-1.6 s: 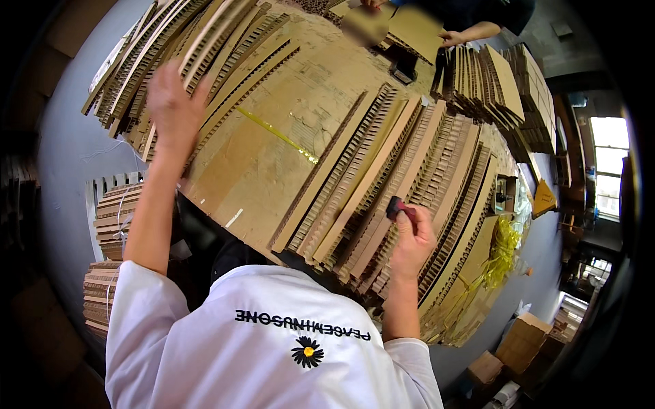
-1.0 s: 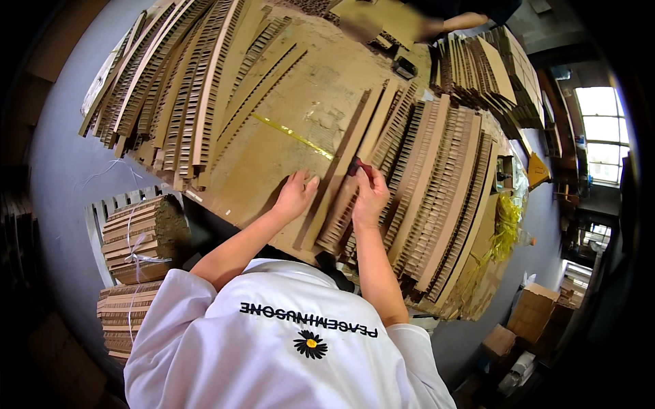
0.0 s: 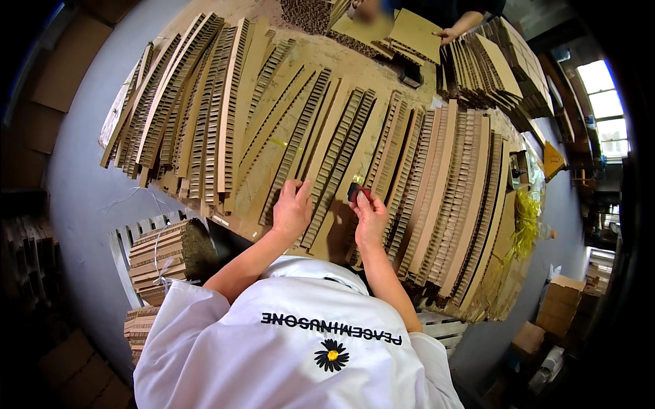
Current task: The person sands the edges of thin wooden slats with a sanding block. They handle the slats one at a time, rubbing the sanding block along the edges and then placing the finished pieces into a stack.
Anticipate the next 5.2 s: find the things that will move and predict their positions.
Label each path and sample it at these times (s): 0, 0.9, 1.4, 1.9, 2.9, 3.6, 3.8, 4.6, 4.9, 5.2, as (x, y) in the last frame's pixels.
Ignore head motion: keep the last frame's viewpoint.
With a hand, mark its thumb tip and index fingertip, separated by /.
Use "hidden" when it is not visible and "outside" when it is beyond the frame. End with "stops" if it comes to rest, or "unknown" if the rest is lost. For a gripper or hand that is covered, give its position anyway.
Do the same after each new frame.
small black block with red handle: (357, 193) (360, 193) (356, 191) (356, 188) (357, 189) (352, 182) (338, 178) (354, 186) (367, 187) (355, 175)
honeycomb cardboard strip: (296, 143) (301, 126) (293, 148) (288, 149) (288, 149) (295, 142) (303, 152) stops
honeycomb cardboard strip: (312, 143) (304, 162) (304, 162) (304, 162) (304, 162) (304, 154) (312, 156) (315, 152) stops
left hand: (308, 201)/(310, 181) (286, 179)/(279, 167) (290, 186)/(287, 184) (324, 217)/(322, 213) (322, 202)/(319, 196) (298, 175)/(286, 159) (298, 178)/(287, 156) (327, 230)/(338, 214) (329, 205)/(330, 181) (295, 162)/(280, 138)
right hand: (361, 193)/(359, 188) (364, 193)/(361, 189) (360, 190)/(358, 187) (361, 187)/(360, 184) (362, 189)/(360, 185) (355, 180)/(354, 178) (342, 174)/(341, 172) (358, 185)/(357, 184) (372, 184)/(372, 182) (361, 171)/(361, 168)

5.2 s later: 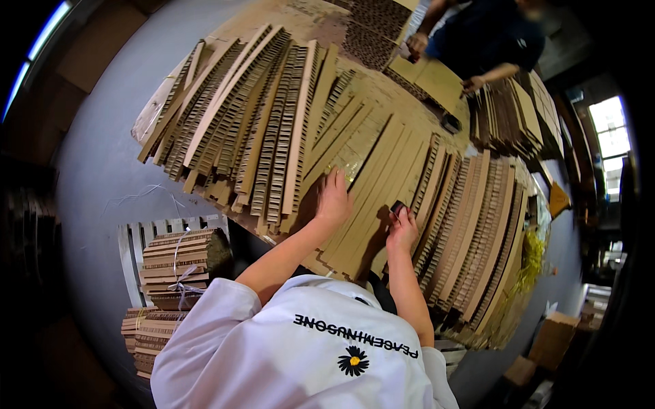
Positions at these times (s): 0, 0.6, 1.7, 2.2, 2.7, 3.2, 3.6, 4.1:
small black block with red handle: (397, 209) (397, 204) (433, 132) (411, 113) (417, 105) (452, 123) (446, 121) (426, 104)
left hand: (348, 191)/(336, 166) (347, 211)/(343, 195) (340, 189)/(330, 170) (296, 158)/(291, 135) (362, 221)/(341, 194) (363, 235)/(346, 195) (360, 242)/(342, 199) (369, 236)/(345, 197)
right hand: (403, 205)/(402, 203) (403, 203)/(403, 202) (437, 133)/(433, 131) (415, 111)/(412, 108) (423, 104)/(420, 102) (455, 121)/(458, 119) (452, 123)/(455, 122) (433, 100)/(429, 98)

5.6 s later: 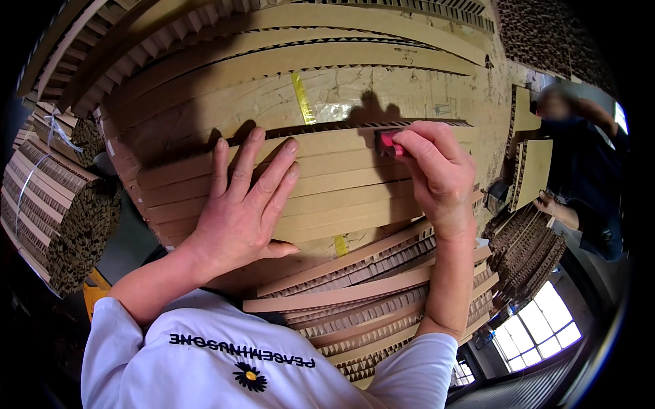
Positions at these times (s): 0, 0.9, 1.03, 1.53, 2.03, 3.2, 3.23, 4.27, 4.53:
small black block with red handle: (388, 143) (386, 142) (386, 142) (384, 141) (447, 147) (393, 160) (394, 159) (387, 156) (388, 160)
honeycomb cardboard strip: (312, 143) (312, 143) (312, 143) (321, 142) (330, 136) (325, 137) (326, 136) hidden hidden
left hand: (287, 250)/(289, 175) (291, 238)/(293, 163) (291, 183)/(297, 140) (315, 134)/(312, 129) stops
right hand: (401, 148)/(399, 137) (400, 148)/(397, 136) (400, 148)/(396, 136) (399, 145)/(397, 140) (456, 160)/(467, 150) (403, 167)/(404, 157) (404, 166)/(404, 156) (400, 163)/(398, 155) (405, 165)/(400, 159)

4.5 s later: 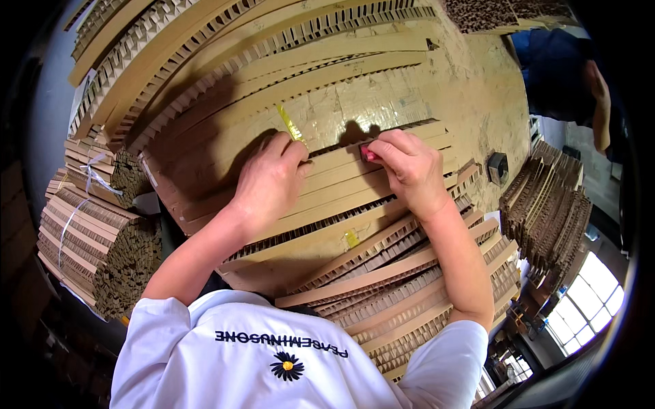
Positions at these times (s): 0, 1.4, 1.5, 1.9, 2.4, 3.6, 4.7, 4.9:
small black block with red handle: (367, 153) (378, 166) (380, 168) (378, 164) (374, 165) (382, 176) stops
honeycomb cardboard strip: (315, 166) (311, 163) (298, 156) hidden hidden hidden hidden hidden
left hand: (306, 169)/(300, 161) (303, 162)/(299, 161) (301, 159)/(295, 158) outside (306, 180)/(303, 172) (309, 173)/(305, 170) (311, 195)/(307, 188) (310, 191)/(305, 188)
right hand: (384, 154)/(376, 149) (391, 169)/(386, 164) (391, 172)/(385, 166) (392, 168)/(382, 161) (389, 166)/(381, 160) (395, 180)/(388, 173) stops

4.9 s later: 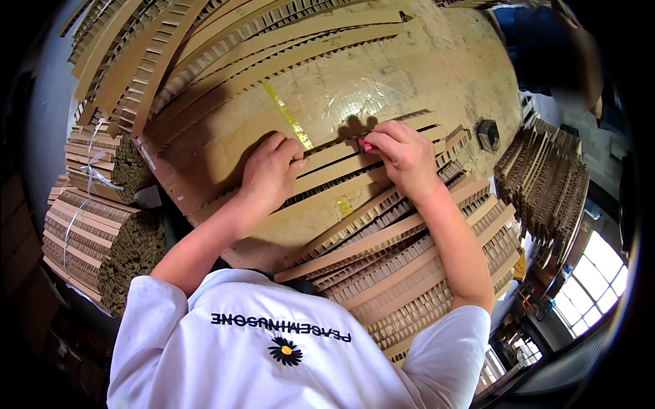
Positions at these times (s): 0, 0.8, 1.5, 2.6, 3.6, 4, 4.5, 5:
small black block with red handle: (365, 144) (375, 161) (373, 161) (408, 152) (378, 175) (379, 174) (375, 172) (486, 296)
honeycomb cardboard strip: (313, 162) (313, 160) (259, 56) (328, 97) stops
honeycomb cardboard strip: (319, 178) (319, 178) (319, 178) (328, 171) (329, 171) (330, 171) (324, 173) (372, 122)
honeycomb cardboard strip: (327, 198) (327, 198) (327, 198) (327, 198) (327, 198) (327, 198) (331, 192) (385, 149)
left hand: (300, 164)/(295, 160) (301, 161)/(294, 157) (246, 77)/(236, 74) (306, 209)/(307, 192) (301, 208)/(307, 191) (301, 208)/(307, 192) (293, 211)/(292, 188) (310, 178)/(303, 137)
right hand: (380, 144)/(372, 140) (384, 165)/(380, 156) (389, 166)/(378, 159) (416, 160)/(413, 149) (396, 179)/(385, 172) (396, 178)/(384, 171) (390, 175)/(381, 171) (479, 295)/(489, 299)

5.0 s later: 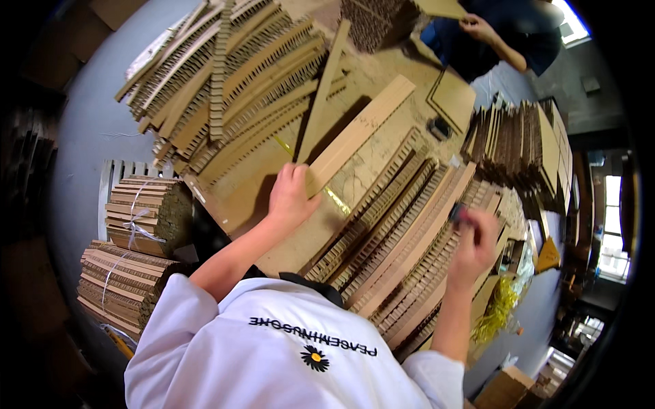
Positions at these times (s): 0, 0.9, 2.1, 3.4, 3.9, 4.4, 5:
small black block with red handle: (460, 215) (340, 247) (360, 252) (375, 229) (373, 227) (368, 225) (360, 214)
honeycomb cardboard strip: (343, 143) (147, 48) hidden hidden hidden hidden hidden
honeycomb cardboard strip: (350, 151) (163, 52) hidden hidden hidden hidden hidden
honeycomb cardboard strip: hidden hidden (374, 214) (328, 167) stops
honeycomb cardboard strip: hidden hidden hidden (351, 199) (360, 190) (366, 173) (308, 161)
left hand: (314, 193)/(302, 163) (159, 81)/(145, 60) (269, 84)/(268, 75) (327, 221)/(332, 198) (324, 249)/(334, 225) (326, 199)/(336, 181) (306, 206)/(304, 194)
right hand: (456, 218)/(461, 214) (342, 253)/(346, 247) (364, 258)/(378, 247) (381, 235)/(381, 228) (379, 232)/(378, 225) (374, 230)/(372, 224) (366, 221)/(365, 214)

